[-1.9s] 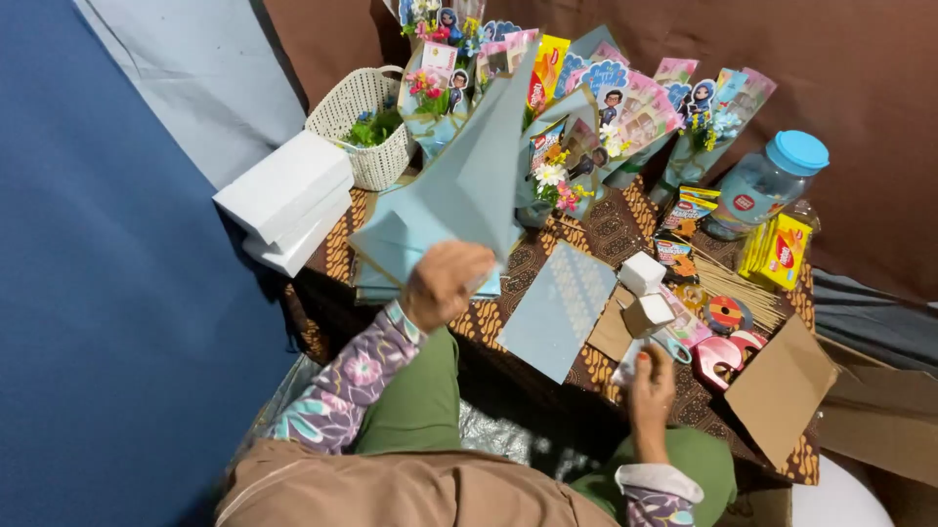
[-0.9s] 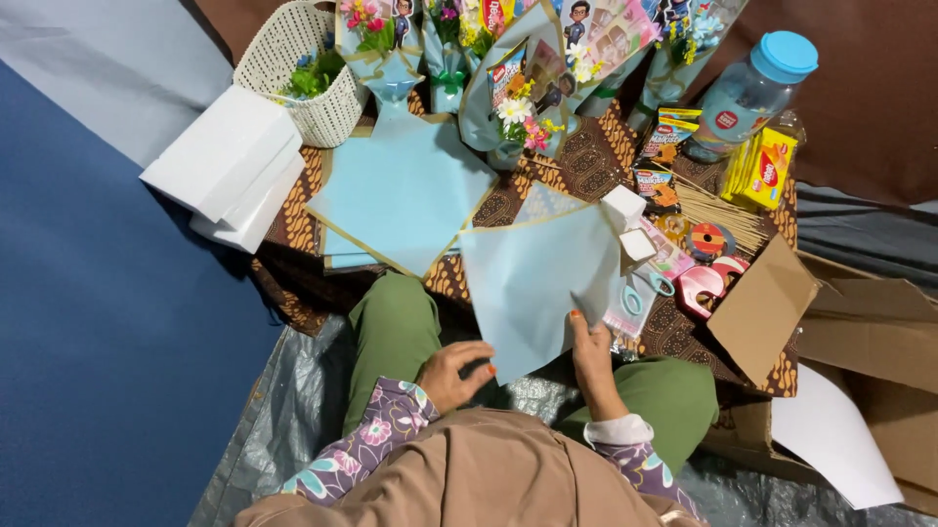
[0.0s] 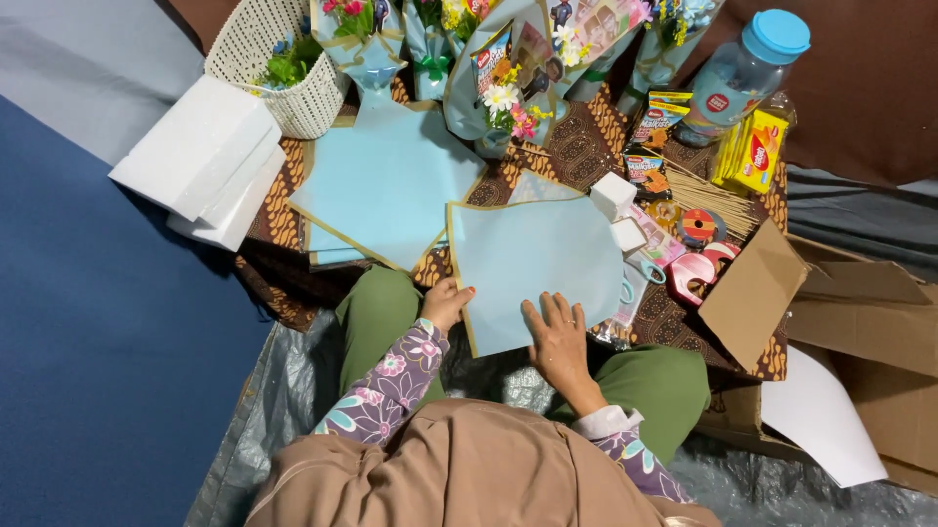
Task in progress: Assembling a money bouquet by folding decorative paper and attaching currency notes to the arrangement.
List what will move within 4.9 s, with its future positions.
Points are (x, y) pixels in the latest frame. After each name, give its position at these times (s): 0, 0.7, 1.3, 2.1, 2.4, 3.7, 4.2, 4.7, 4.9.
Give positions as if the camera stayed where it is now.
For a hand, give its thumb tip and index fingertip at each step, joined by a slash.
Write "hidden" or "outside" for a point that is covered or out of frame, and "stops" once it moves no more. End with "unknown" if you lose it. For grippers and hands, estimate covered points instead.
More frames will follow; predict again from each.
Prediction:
translucent light blue wrapping sheet with gold border: (533, 269) (519, 252) (503, 253) (492, 237) (488, 229) (506, 247) stops
left hand: (473, 290)/(464, 282) (456, 242)/(456, 220) (492, 329)/(499, 286) (479, 291)/(471, 288) (474, 259)/(465, 256) (472, 277)/(467, 259) (507, 311)/(504, 278) (514, 336)/(508, 290) (516, 336)/(507, 291)
right hand: (534, 344)/(525, 302) (581, 317)/(595, 306) (563, 327)/(553, 294) (509, 259)/(517, 256) (505, 254)/(508, 230) (514, 313)/(525, 279) (509, 316)/(521, 277) (510, 326)/(522, 277) (557, 297)/(584, 271)

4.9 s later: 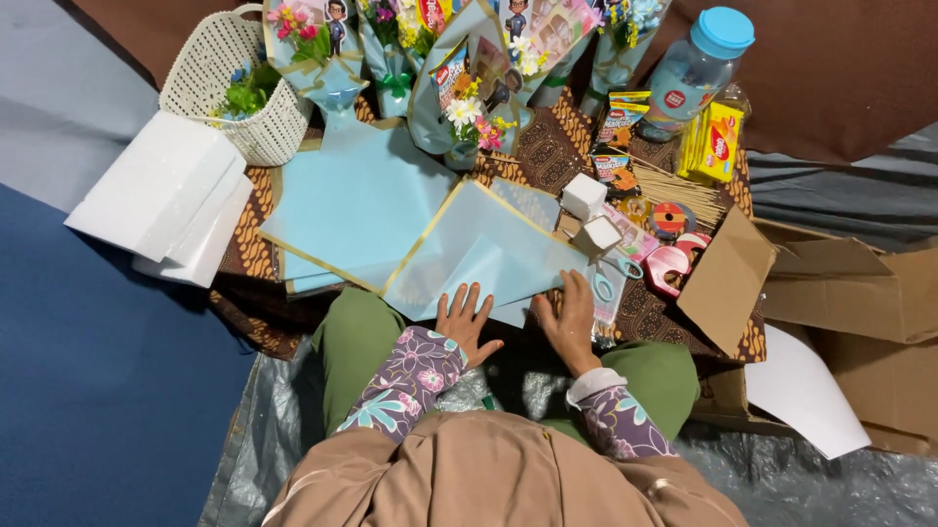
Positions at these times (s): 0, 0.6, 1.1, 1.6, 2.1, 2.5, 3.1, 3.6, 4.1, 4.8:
translucent light blue wrapping sheet with gold border: (481, 252) (482, 251) (516, 256) stops
small foam block wrapped in brown cardboard: (595, 237) (595, 237) (595, 237) (595, 237) (614, 225) (516, 292) stops
right hand: (538, 298)/(562, 271) (545, 281)/(546, 299) (568, 300)/(565, 319) (607, 257)/(644, 245) (600, 233)/(639, 214) (521, 284)/(530, 272) (513, 287)/(530, 279) (513, 283)/(534, 274) (513, 283)/(534, 276) (492, 309)/(521, 281)

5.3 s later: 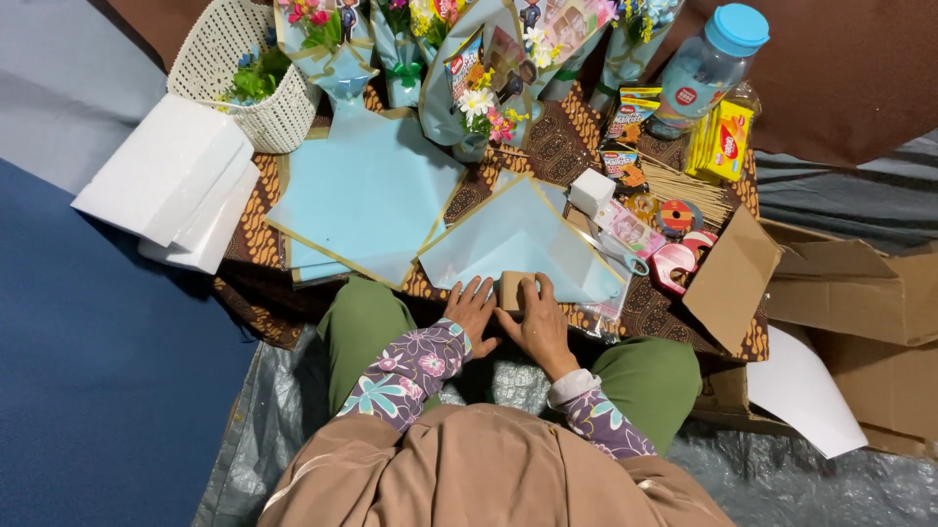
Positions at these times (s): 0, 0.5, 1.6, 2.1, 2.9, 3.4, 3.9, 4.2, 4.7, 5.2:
translucent light blue wrapping sheet with gold border: (520, 243) (519, 244) (524, 240) (537, 245) (544, 245) (539, 244) stops
left hand: (493, 341)/(490, 297) (473, 303)/(459, 300) (492, 280)/(465, 277) (497, 280)/(491, 283) (504, 304)/(502, 280) (516, 316)/(507, 281) (515, 315)/(505, 290) (512, 317)/(504, 290) (511, 318)/(504, 276) (525, 323)/(506, 281)
right hand: (499, 311)/(524, 283) (496, 309)/(521, 280) (496, 309)/(521, 278) (499, 310)/(522, 280) (501, 306)/(522, 282) (511, 315)/(520, 282) (511, 316)/(507, 276) (507, 316)/(505, 279) (506, 316)/(507, 279) (508, 312)/(513, 280)

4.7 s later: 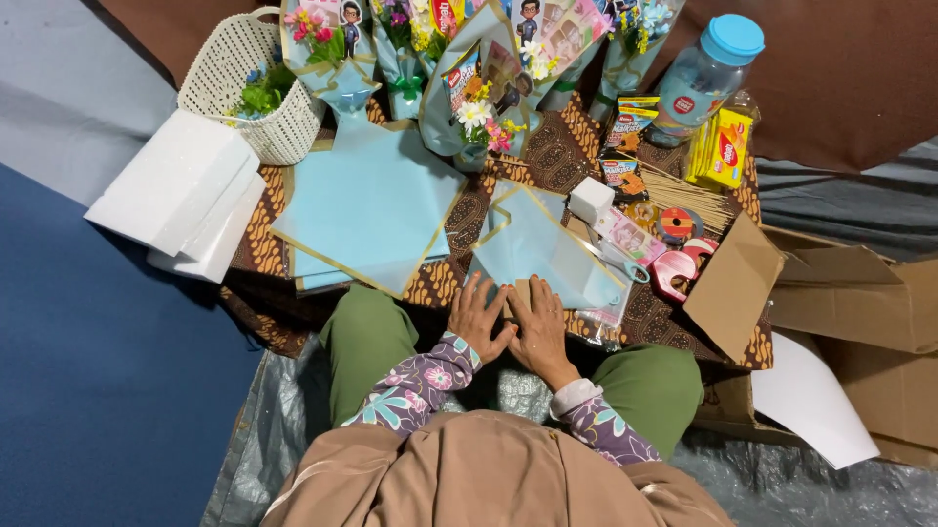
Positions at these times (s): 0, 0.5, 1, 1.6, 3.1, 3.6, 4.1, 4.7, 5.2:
left hand: (513, 326)/(505, 285) (526, 331)/(508, 290) (518, 319)/(492, 281) (495, 270)/(484, 271) (519, 340)/(494, 290) (527, 349)/(514, 293) (521, 344)/(504, 282) (516, 330)/(495, 275) (507, 298)/(490, 254)

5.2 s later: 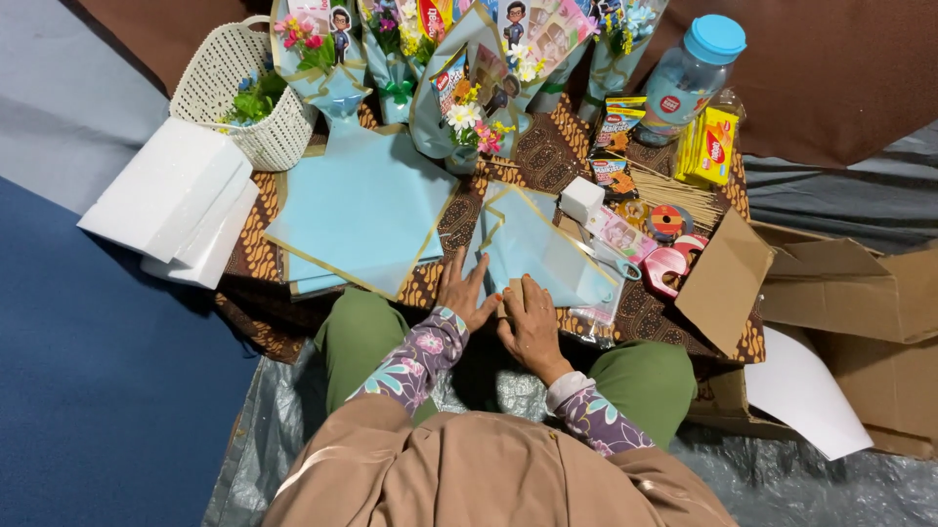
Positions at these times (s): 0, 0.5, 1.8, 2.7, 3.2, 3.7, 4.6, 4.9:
translucent light blue wrapping sheet with gold border: (533, 252) (534, 249) (532, 253) (512, 242) (516, 243) stops
left hand: (502, 297)/(485, 253) (509, 323)/(505, 281) (509, 323)/(509, 297) (511, 324)/(511, 298) (510, 318)/(510, 297) (509, 317)/(510, 301) (510, 317)/(520, 288) (509, 317)/(523, 288)
right hand: (504, 318)/(506, 290) (502, 317)/(504, 286) (560, 297)/(560, 307) (524, 295)/(525, 295) (530, 294)/(530, 302) (517, 298)/(518, 300) (532, 298)/(541, 295) (533, 300)/(540, 299)

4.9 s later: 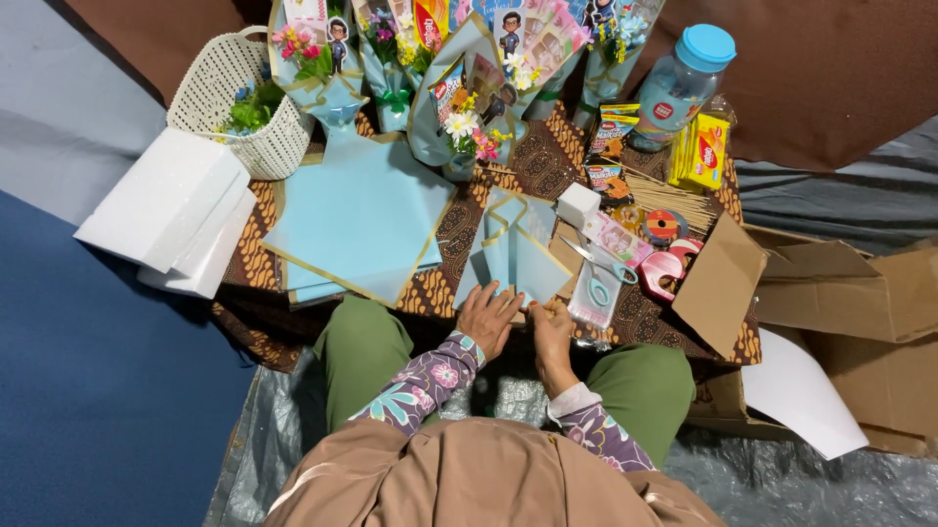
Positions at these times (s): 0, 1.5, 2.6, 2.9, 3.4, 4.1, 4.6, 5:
left hand: (510, 322)/(522, 293) (511, 333)/(519, 300) (513, 335)/(520, 299) (510, 338)/(519, 302) (512, 342)/(518, 298) stops
right hand: (532, 305)/(540, 304) (550, 300)/(561, 291) (523, 308)/(534, 301) (519, 313)/(524, 298) (516, 314)/(520, 298) (523, 290)/(530, 272) (525, 315)/(522, 296) (521, 319)/(517, 298)

